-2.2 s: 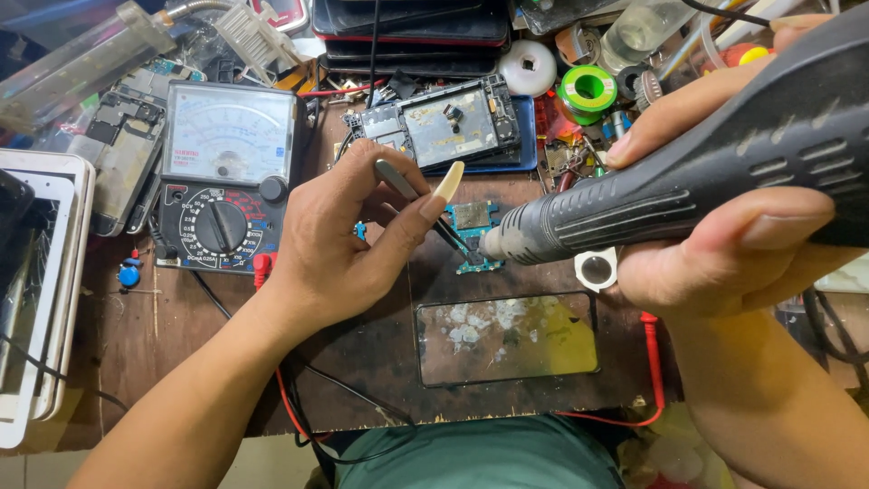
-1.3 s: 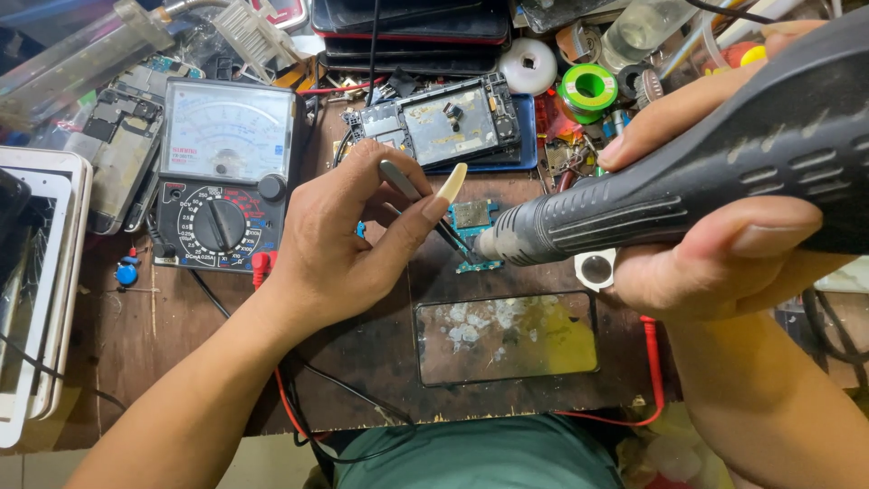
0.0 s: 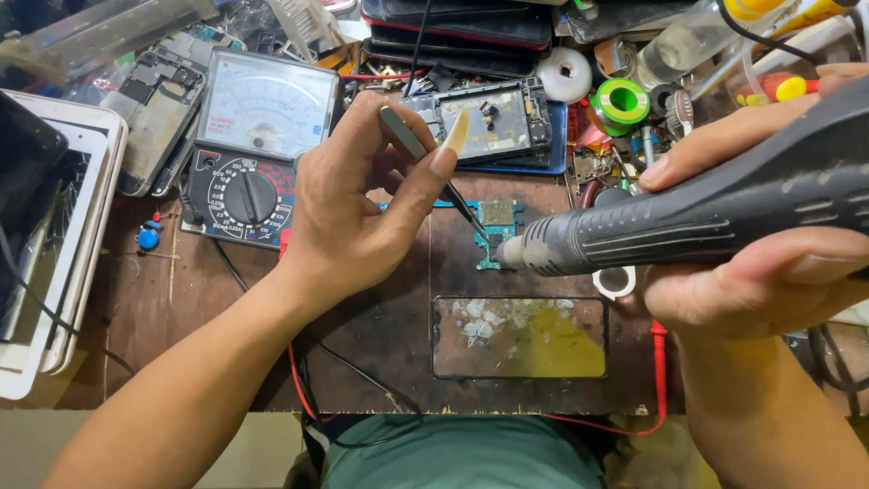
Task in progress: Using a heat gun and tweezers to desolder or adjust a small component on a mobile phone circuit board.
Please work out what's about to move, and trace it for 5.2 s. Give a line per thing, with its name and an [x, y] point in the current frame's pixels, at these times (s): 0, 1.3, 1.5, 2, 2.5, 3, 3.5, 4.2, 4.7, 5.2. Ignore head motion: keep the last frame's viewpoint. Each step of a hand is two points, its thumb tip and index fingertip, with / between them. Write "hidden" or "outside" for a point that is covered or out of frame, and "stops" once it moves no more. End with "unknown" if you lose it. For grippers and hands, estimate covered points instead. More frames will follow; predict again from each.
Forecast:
black hot air gun: [713, 215] [694, 215] [700, 211] [691, 215] [700, 209] [711, 209] [713, 203] [716, 213] [720, 210] [722, 204]
metal tweezers: [433, 170] [441, 182] [443, 183] [448, 189] [448, 185] [448, 184] [448, 182] [450, 186] stops
left hand: [444, 151]/[421, 155] [461, 171]/[435, 172] [461, 172]/[435, 171] [464, 174]/[436, 180] [468, 177]/[436, 182] [468, 175]/[436, 180] [468, 175]/[436, 180] [467, 172]/[440, 176] [469, 175]/[442, 182] [468, 178]/[445, 182]
right hand: [800, 259]/[753, 217] [819, 222]/[694, 216] [817, 211]/[708, 218] [820, 227]/[706, 219] [819, 219]/[716, 210] [829, 225]/[723, 196] [842, 216]/[725, 185] [858, 227]/[786, 124] [861, 239]/[721, 194] outside/[748, 177]

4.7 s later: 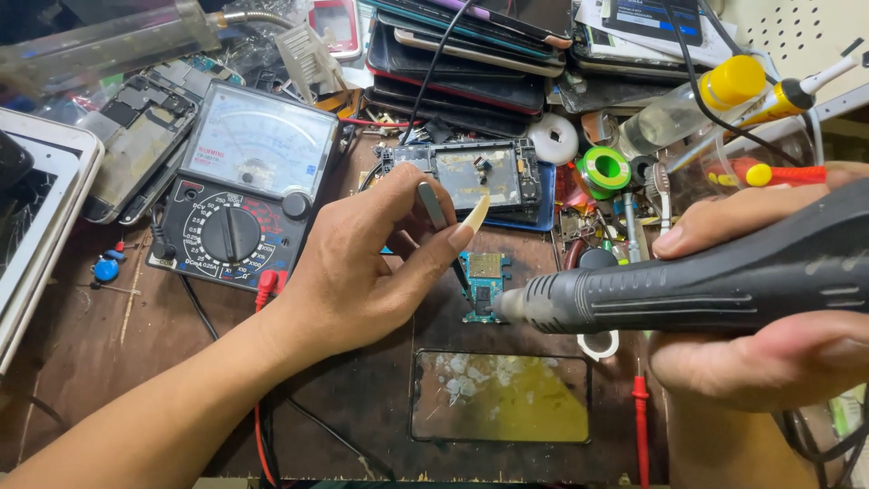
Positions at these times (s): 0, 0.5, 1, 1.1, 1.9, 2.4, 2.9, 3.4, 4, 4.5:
black hot air gun: [713, 289] [715, 284] [727, 279] [726, 271] [699, 287] [698, 289] [699, 294] [693, 300] stops
right hand: [857, 337]/[708, 271] [868, 322]/[734, 258] [861, 316]/[821, 230] outside/[813, 231] [823, 330]/[717, 259] [820, 335]/[710, 266] [810, 347]/[710, 265] [811, 358]/[704, 276] [822, 334]/[700, 281] [811, 339]/[693, 277]

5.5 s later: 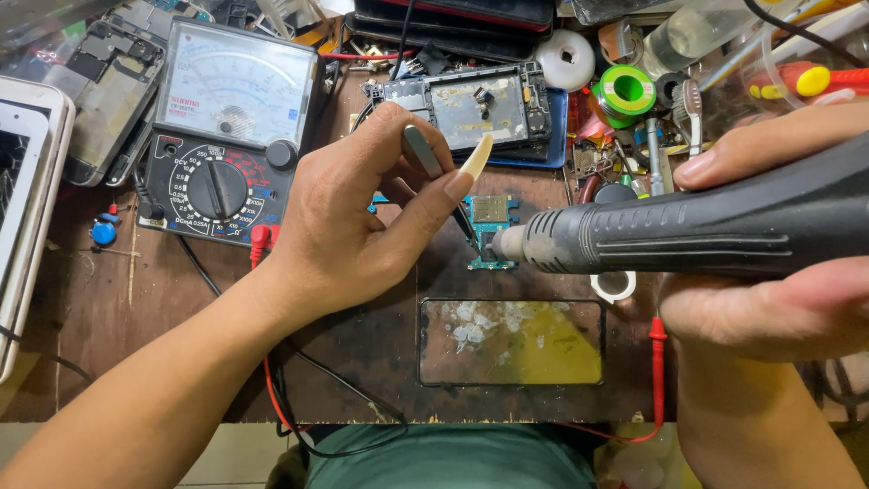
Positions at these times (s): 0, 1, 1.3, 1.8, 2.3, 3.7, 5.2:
black hot air gun: [717, 231] [720, 238] [719, 235] [718, 237] [714, 248] stops
right hand: outside/[719, 192] outside/[721, 200] [866, 287]/[721, 200] [861, 298]/[722, 211] [851, 304]/[712, 204] outside/[740, 220] [860, 322]/[723, 212]

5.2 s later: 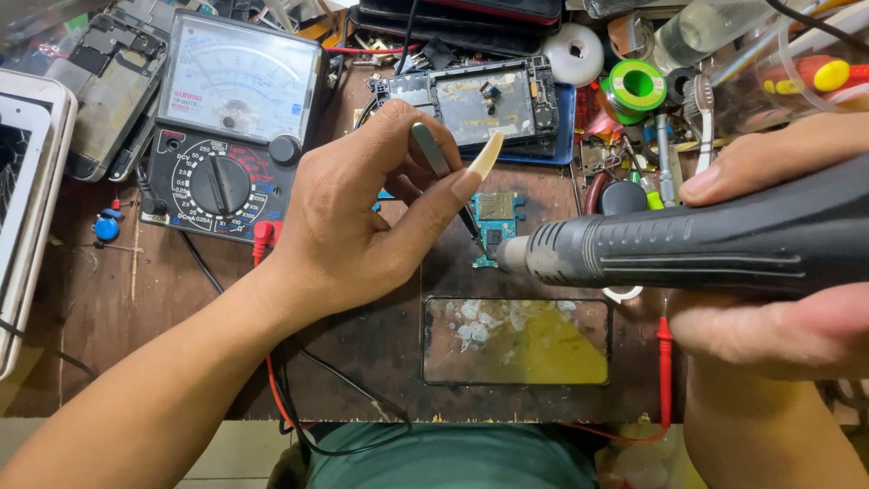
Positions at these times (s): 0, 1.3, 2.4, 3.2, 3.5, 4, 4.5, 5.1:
right hand: outside/[736, 212] outside/[735, 203] outside/[740, 208] [854, 328]/[730, 208] outside/[731, 204] [864, 336]/[733, 209] outside/[739, 206] [865, 342]/[738, 210]

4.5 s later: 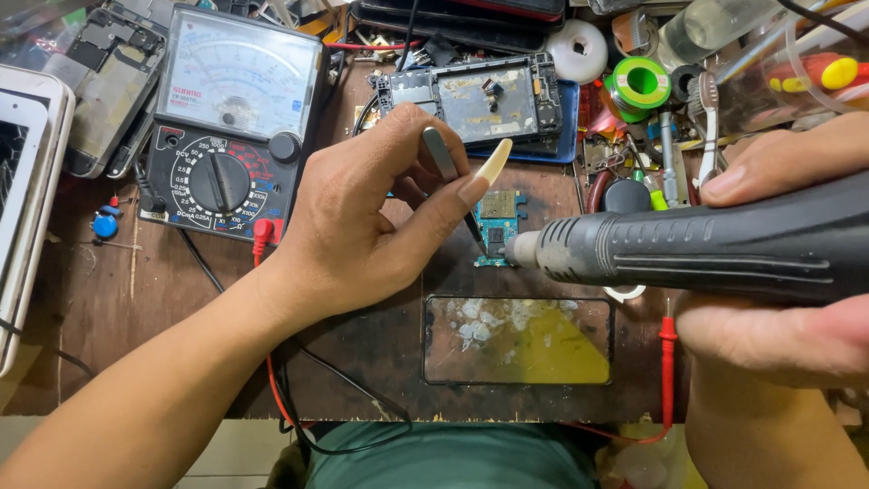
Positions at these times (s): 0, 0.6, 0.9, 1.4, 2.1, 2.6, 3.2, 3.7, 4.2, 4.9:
metal tweezers: [458, 192] [458, 190] [459, 191] [392, 131] [416, 142] [434, 150] [440, 159] [451, 174] [456, 178] [459, 182]
left hand: [476, 178]/[451, 181] [476, 180]/[451, 180] [480, 178]/[459, 182] [392, 113]/[391, 112] [429, 129]/[411, 136] [453, 138]/[442, 138] [459, 147]/[442, 151] [469, 156]/[448, 162] [472, 164]/[451, 172] [476, 169]/[458, 175]
right hand: outside/[744, 206] outside/[743, 210] outside/[738, 202] [844, 324]/[739, 213] outside/[750, 208] outside/[798, 214] [861, 327]/[804, 252] [847, 266]/[740, 201] unknown

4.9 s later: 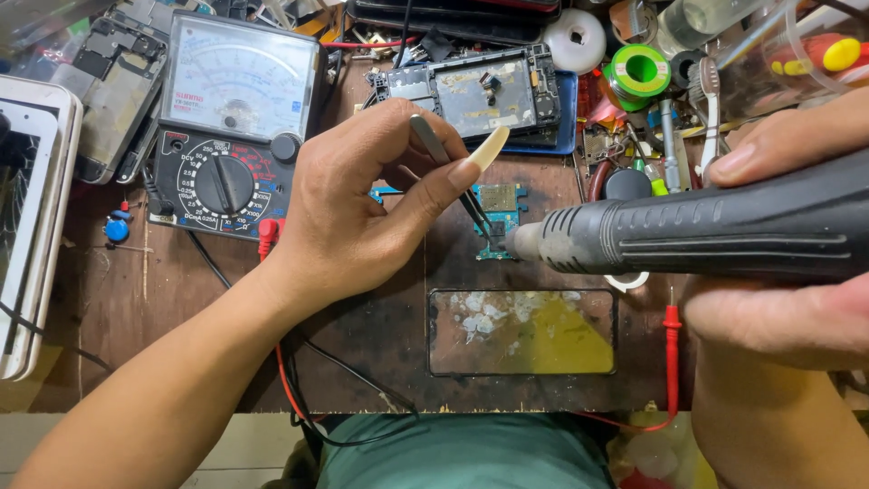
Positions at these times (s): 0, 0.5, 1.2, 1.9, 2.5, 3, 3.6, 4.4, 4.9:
black hot air gun: [741, 231] [741, 228] [732, 227] [731, 228] [727, 225] stops
metal tweezers: [455, 178] [455, 181] [457, 185] [459, 188] [460, 190] [460, 190] [443, 161] [461, 180] [462, 192]
left hand: [472, 165]/[454, 171] [473, 168]/[454, 174] [477, 172]/[455, 176] [476, 176]/[458, 182] [478, 176]/[457, 181] [478, 177]/[457, 181] [458, 144]/[424, 154] [480, 175]/[459, 153] [481, 187]/[468, 165]
right hand: outside/[742, 171] [827, 245]/[756, 184] outside/[731, 169] [857, 248]/[725, 160] outside/[732, 177] outside/[722, 178] outside/[729, 182] [824, 233]/[713, 168] outside/[740, 179]

